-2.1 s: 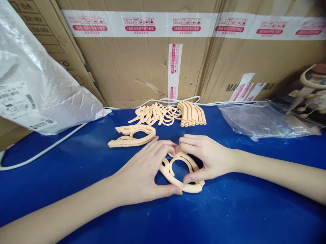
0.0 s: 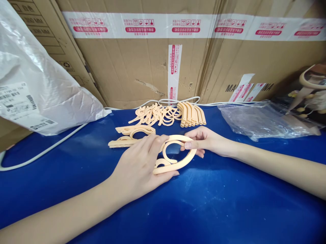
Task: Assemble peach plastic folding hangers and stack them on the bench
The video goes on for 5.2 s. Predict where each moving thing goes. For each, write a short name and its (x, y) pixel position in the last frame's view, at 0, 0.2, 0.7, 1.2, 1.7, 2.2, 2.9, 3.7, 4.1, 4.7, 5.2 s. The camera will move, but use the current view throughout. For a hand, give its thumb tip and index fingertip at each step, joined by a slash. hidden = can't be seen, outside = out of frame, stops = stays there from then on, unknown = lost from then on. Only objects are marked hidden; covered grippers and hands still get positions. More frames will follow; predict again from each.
folded peach plastic hanger: (170, 155) (169, 155) (169, 155) (160, 129) (124, 123) (133, 130) (135, 131) (134, 132) stops
left hand: (177, 171)/(168, 140) (178, 174)/(169, 141) (176, 172)/(173, 141) (166, 149)/(164, 111) (130, 135)/(130, 108) (137, 139)/(139, 120) (139, 140)/(143, 121) (139, 142)/(144, 122) (139, 141)/(143, 121) (134, 146)/(136, 118) (122, 144)/(125, 119)
right hand: (184, 147)/(182, 152) (183, 149)/(180, 152) (187, 131)/(179, 151) (181, 155)/(172, 152) stops

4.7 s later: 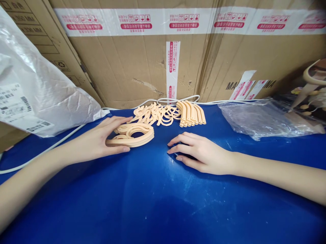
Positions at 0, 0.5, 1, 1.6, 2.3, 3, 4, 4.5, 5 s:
long curved peach hanger arm: hidden hidden hidden hidden hidden hidden (201, 114) (206, 109) (208, 107)
long curved peach hanger arm: hidden hidden hidden hidden hidden hidden (198, 114) (205, 110) (208, 104)
left hand: (130, 148)/(132, 118) (118, 146)/(122, 120) (119, 147)/(121, 120) (119, 146)/(121, 120) (171, 171)/(176, 150) (174, 162)/(175, 143) (172, 162)/(174, 143) unknown

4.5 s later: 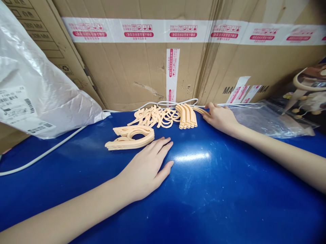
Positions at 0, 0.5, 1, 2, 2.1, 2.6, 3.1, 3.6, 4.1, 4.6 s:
long curved peach hanger arm: (205, 113) (206, 111) (183, 140) (185, 163) stops
long curved peach hanger arm: (203, 113) (206, 108) (182, 135) (183, 158) stops
right hand: (204, 115)/(206, 110) (206, 113)/(209, 108) (190, 144)/(186, 138) (184, 154)/(185, 155) (183, 147)/(184, 153) (182, 149)/(184, 154) (183, 149)/(184, 154) (184, 121)/(185, 122) (177, 115)/(177, 116) (176, 111)/(176, 111)

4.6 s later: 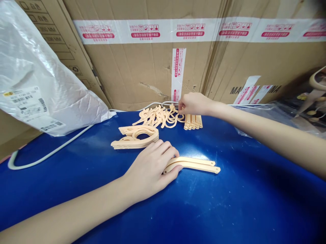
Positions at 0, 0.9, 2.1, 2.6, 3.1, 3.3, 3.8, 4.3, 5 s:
peach plastic hanger hook: (179, 117) (172, 146) (176, 149) stops
small peach hanger connector: hidden hidden (146, 113) (154, 76) (181, 144) (181, 149) (183, 141) (187, 136) (181, 148)
small peach hanger connector: hidden hidden (146, 114) (152, 80) (182, 146) (182, 152) (183, 143) (187, 139) (181, 150)
left hand: (181, 167)/(178, 163) (182, 165)/(172, 162) (150, 111)/(142, 114) (152, 82)/(147, 77) (173, 148)/(180, 141) (176, 153)/(183, 146) (174, 147)/(176, 139) (171, 145)/(170, 146) (172, 145)/(172, 145)
right hand: (181, 111)/(181, 111) (178, 149)/(181, 151) (188, 144)/(184, 144) (187, 144)/(184, 142) (189, 148)/(184, 146) (188, 150)/(189, 154) (190, 144)/(193, 147) (192, 133)/(191, 135) (185, 149)/(182, 149)

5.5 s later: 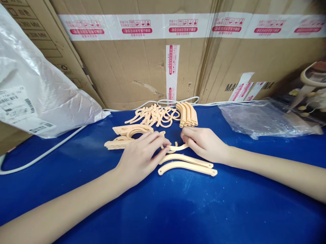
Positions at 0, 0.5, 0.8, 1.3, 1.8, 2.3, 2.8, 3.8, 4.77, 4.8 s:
peach plastic hanger hook: (169, 148) (169, 148) (169, 148) (169, 148) (169, 148) (168, 147) (170, 149) (178, 174) (181, 147) (181, 147)
small peach hanger connector: (181, 146) (181, 141) stops
left hand: (168, 148)/(169, 147) (169, 151)/(171, 150) (169, 150)/(172, 151) (170, 150)/(170, 151) (164, 153)/(170, 152) (165, 155)/(169, 151) (165, 153)/(166, 152) (168, 186)/(166, 191) (172, 172)/(165, 173) (172, 172)/(165, 173)
right hand: (186, 138)/(187, 144) (190, 133)/(188, 137) (187, 133)/(186, 134) (185, 133)/(184, 136) (185, 137)/(185, 142) (184, 138)/(184, 143) (183, 139)/(183, 143) (181, 157)/(170, 150) (183, 140)/(180, 139) (183, 140)/(179, 139)

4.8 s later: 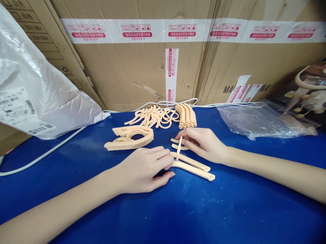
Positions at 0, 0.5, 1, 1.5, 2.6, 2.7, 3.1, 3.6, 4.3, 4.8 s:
long curved peach hanger arm: (187, 167) (188, 168) (191, 174) (162, 167) (147, 184) (147, 184) (146, 184) (154, 164) (156, 169) (158, 176)
peach plastic hanger hook: (180, 148) (177, 149) (177, 148) (176, 149) (180, 149) (179, 150) (178, 151) (179, 149) (177, 131) (177, 135)
left hand: (171, 172)/(165, 173) (170, 169)/(166, 171) (172, 169)/(174, 160) (160, 170)/(163, 168) (165, 163)/(178, 159) (167, 163)/(171, 162) (170, 163)/(163, 163) (165, 162)/(169, 162) (180, 173)/(173, 168) (178, 218)/(177, 179)
right hand: (182, 141)/(178, 140) (181, 143)/(178, 142) (180, 143)/(179, 143) (180, 142)/(178, 142) (180, 144)/(176, 143) (180, 144)/(176, 143) (180, 145)/(176, 144) (180, 144)/(177, 143) (178, 138)/(180, 146) (177, 144)/(178, 150)

